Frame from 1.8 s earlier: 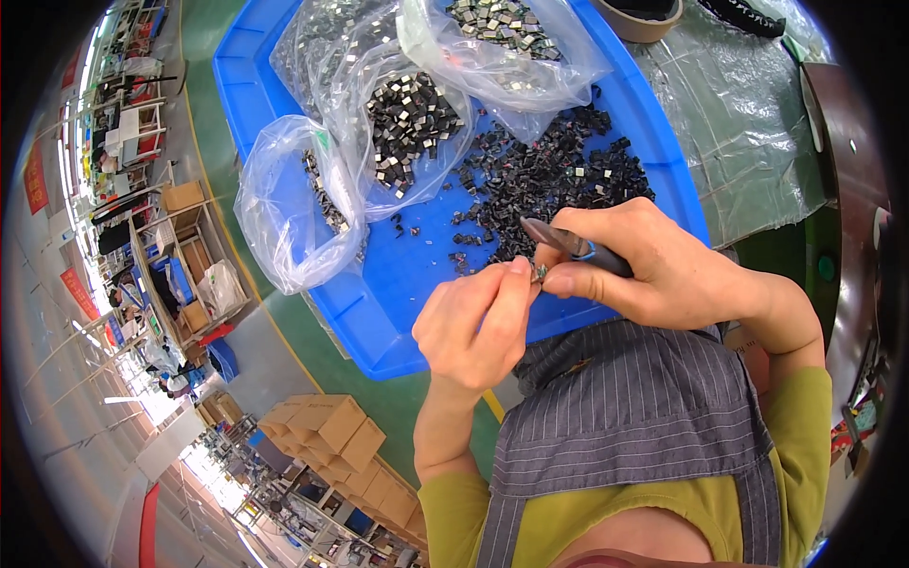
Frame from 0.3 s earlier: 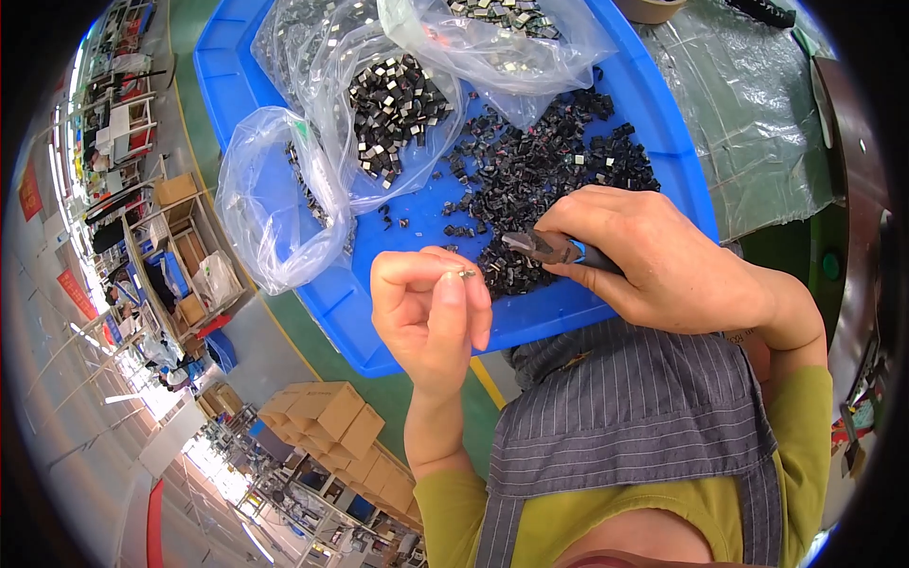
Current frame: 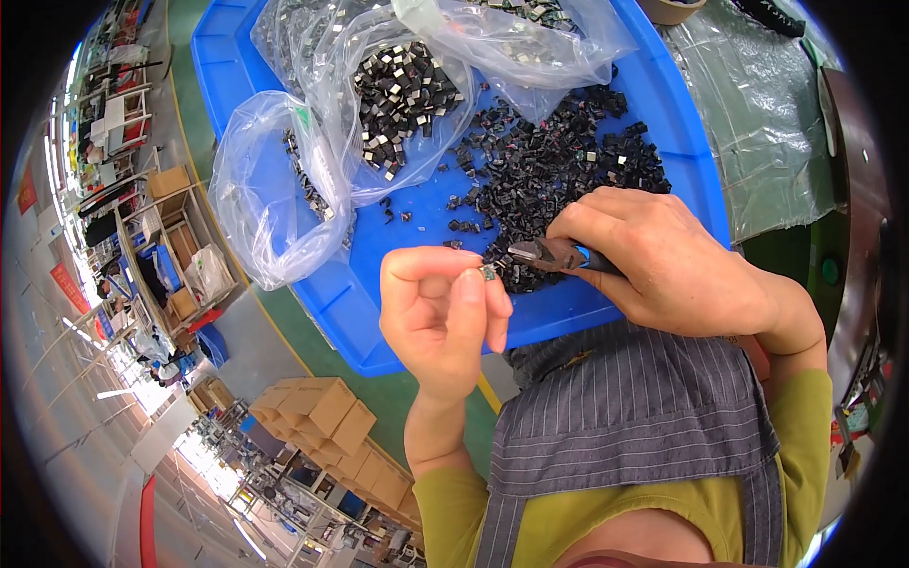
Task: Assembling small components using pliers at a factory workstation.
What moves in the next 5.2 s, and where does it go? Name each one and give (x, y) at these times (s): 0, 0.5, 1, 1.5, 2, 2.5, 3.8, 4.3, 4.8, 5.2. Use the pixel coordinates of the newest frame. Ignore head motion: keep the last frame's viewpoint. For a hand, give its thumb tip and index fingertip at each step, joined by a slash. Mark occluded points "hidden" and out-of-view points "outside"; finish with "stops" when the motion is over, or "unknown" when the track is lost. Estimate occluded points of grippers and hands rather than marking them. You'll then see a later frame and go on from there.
blue and black handled cutting pliers: (571, 256) (594, 284) (577, 278) (580, 270) (591, 256) (598, 219) (595, 207) (634, 205) (599, 216) (597, 211)
small black-cased metal component: hidden hidden hidden hidden hidden (482, 195) hidden (561, 216) (546, 230) (550, 218)
left hand: (465, 267)/(456, 255) (469, 261)/(461, 248) outside (431, 124)/(426, 109) (445, 103)/(432, 98) (476, 199)/(456, 192) (506, 227)/(492, 222) (552, 229)/(548, 200) (534, 249)/(518, 217) (545, 235)/(529, 211)
right hand: (579, 274)/(577, 241) (602, 280)/(587, 232) (590, 294)/(592, 260) (581, 299)/(590, 256) (584, 286)/(588, 251) (595, 244)/(585, 213) (582, 228)/(573, 193) (583, 230)/(592, 199) (581, 235)/(568, 196) (583, 235)/(564, 191)

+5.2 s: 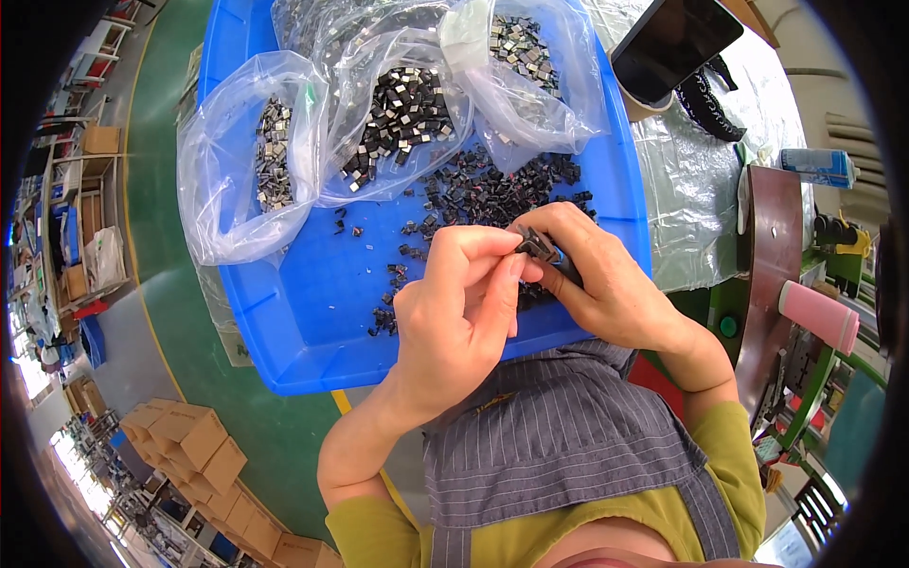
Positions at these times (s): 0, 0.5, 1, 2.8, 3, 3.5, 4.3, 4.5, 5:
blue and black handled cutting pliers: (550, 253) (548, 252) (535, 264) (508, 280) (506, 280) (516, 271) (525, 285) (525, 280) (526, 264)
small black-cased metal component: (521, 247) (517, 251) (513, 256) (477, 265) (475, 265) (472, 255) (512, 280) (513, 277) (471, 263)
right hand: (532, 273)/(526, 232) (534, 272)/(533, 237) (523, 280)/(536, 259) (512, 311)/(516, 287) (510, 309)/(517, 288) (514, 300)/(524, 278) (516, 309)/(529, 287) (517, 301)/(530, 279) (540, 257)/(540, 234)

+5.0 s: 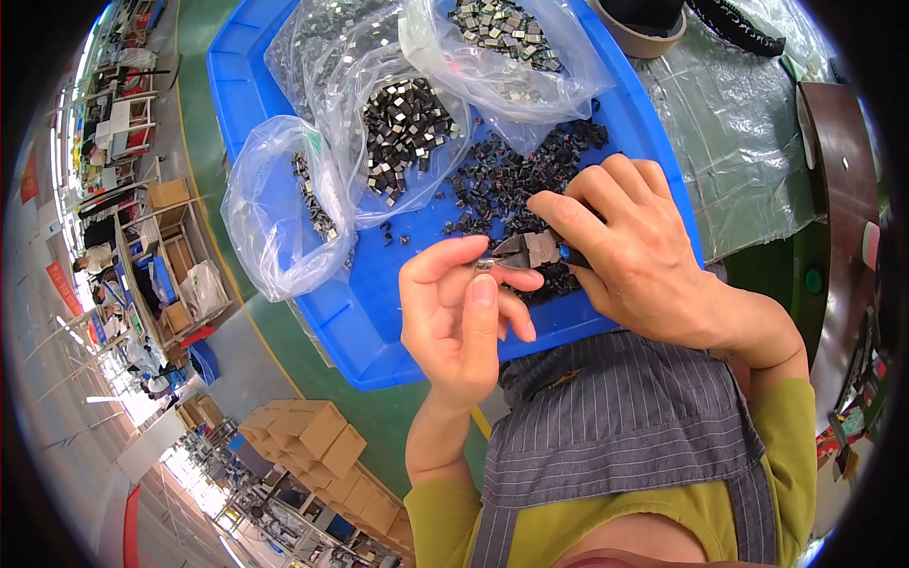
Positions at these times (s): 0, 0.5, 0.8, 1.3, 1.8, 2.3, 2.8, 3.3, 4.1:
blue and black handled cutting pliers: (555, 250) (553, 253) (552, 255) (547, 265) (547, 260) (548, 258) (549, 267) (548, 262) (547, 274)
small black-cased metal component: (484, 266) (491, 264) (495, 267) (492, 279) (493, 267) (493, 268) (493, 282) (493, 272) (493, 280)
left hand: (480, 279)/(468, 237) (491, 285)/(475, 240) (496, 283)/(478, 238) (501, 290)/(481, 249) (489, 281)/(477, 238) (497, 283)/(480, 239) (500, 293)/(480, 250) (497, 286)/(479, 237) (497, 288)/(487, 246)
right hand: (573, 239)/(561, 218) (570, 237)/(558, 216) (571, 244)/(566, 229) (570, 258)/(563, 239) (564, 261)/(558, 239) (569, 248)/(565, 231) (572, 261)/(564, 243) (564, 259)/(559, 241) (571, 272)/(562, 252)

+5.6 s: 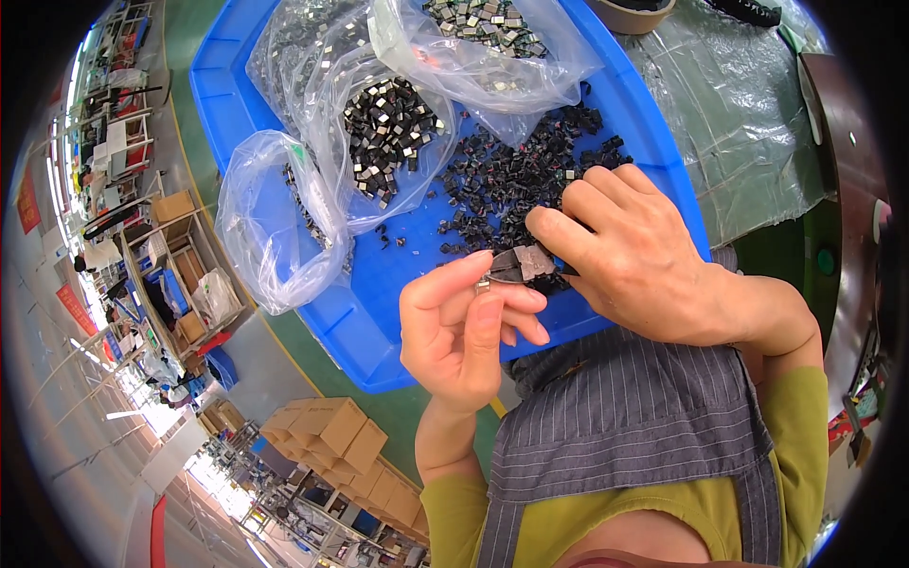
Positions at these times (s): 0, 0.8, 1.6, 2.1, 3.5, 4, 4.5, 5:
blue and black handled cutting pliers: (544, 261) (542, 259) (540, 260) (541, 261) (550, 280) stops
left hand: (486, 297)/(468, 253) (481, 298)/(468, 254) (470, 297)/(465, 250) (480, 298)/(469, 255) (489, 305)/(458, 225) (489, 294)/(465, 220) (500, 281)/(489, 270) (502, 285)/(488, 280)
right hand: (575, 252)/(554, 229) (578, 250)/(548, 219) (563, 258)/(548, 226) (573, 255)/(541, 215) (549, 302)/(550, 269) (544, 314)/(542, 286) (544, 308)/(552, 280) (548, 310)/(551, 283)

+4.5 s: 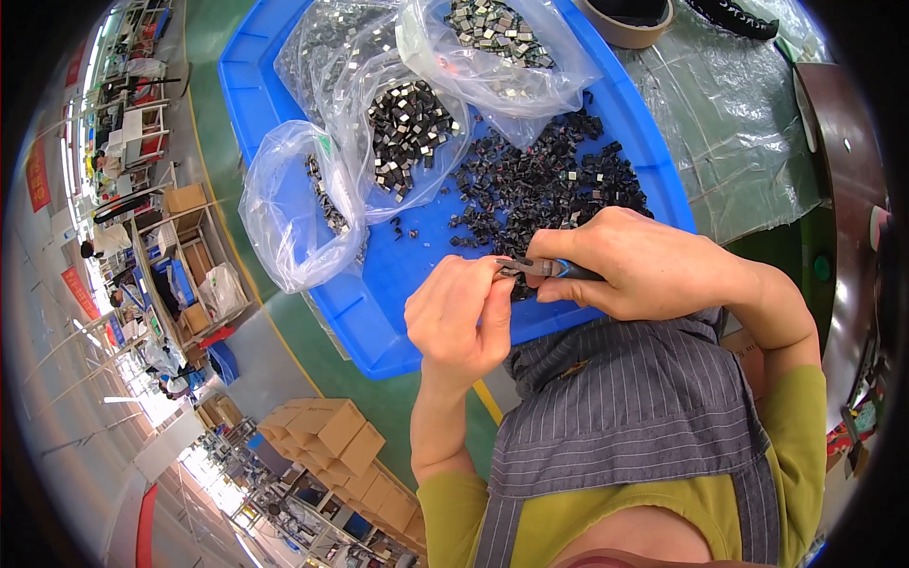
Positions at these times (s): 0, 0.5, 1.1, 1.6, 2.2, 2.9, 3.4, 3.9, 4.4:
blue and black handled cutting pliers: (554, 267) (550, 271) (547, 256) (560, 233) (560, 239) (611, 264) (606, 261) (601, 264) (547, 205)
left hand: (505, 268)/(495, 257) (507, 271)/(494, 266) (497, 278)/(468, 257) (502, 276)/(483, 272) (520, 266)/(500, 267) (503, 267)/(498, 266) (312, 233)/(306, 213) (427, 164)/(418, 157) (460, 238)/(445, 215)
right hand: (545, 294)/(553, 270) (548, 295)/(552, 273) (546, 282)/(559, 256) (548, 262)/(560, 238) (555, 268)/(551, 241) (605, 269)/(586, 221) (595, 270)/(592, 232) (599, 274)/(587, 238) (549, 229)/(547, 201)

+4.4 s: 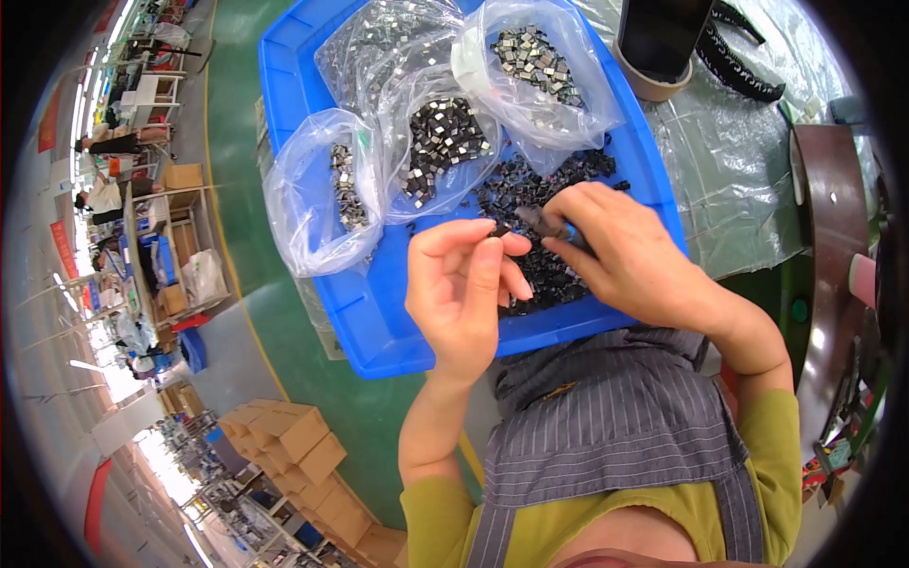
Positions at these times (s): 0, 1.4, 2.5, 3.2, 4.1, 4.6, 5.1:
blue and black handled cutting pliers: (560, 229) (571, 242) (565, 262) (550, 275) (548, 272) (551, 267) (552, 262)
small black-cased component: (498, 229) (539, 237) (521, 256) (512, 262) (509, 257) stops
left hand: (486, 244)/(475, 221) (534, 249)/(528, 226) (520, 263)/(528, 225) (502, 262)/(489, 243) (499, 260)/(484, 245) (506, 253)/(496, 236) (501, 254)/(495, 240)
right hand: (558, 250)/(560, 225) (552, 261)/(558, 229) (546, 281)/(559, 260) (545, 299)/(556, 277) (545, 297)/(553, 278) (547, 295)/(556, 273) (546, 292)/(555, 264)

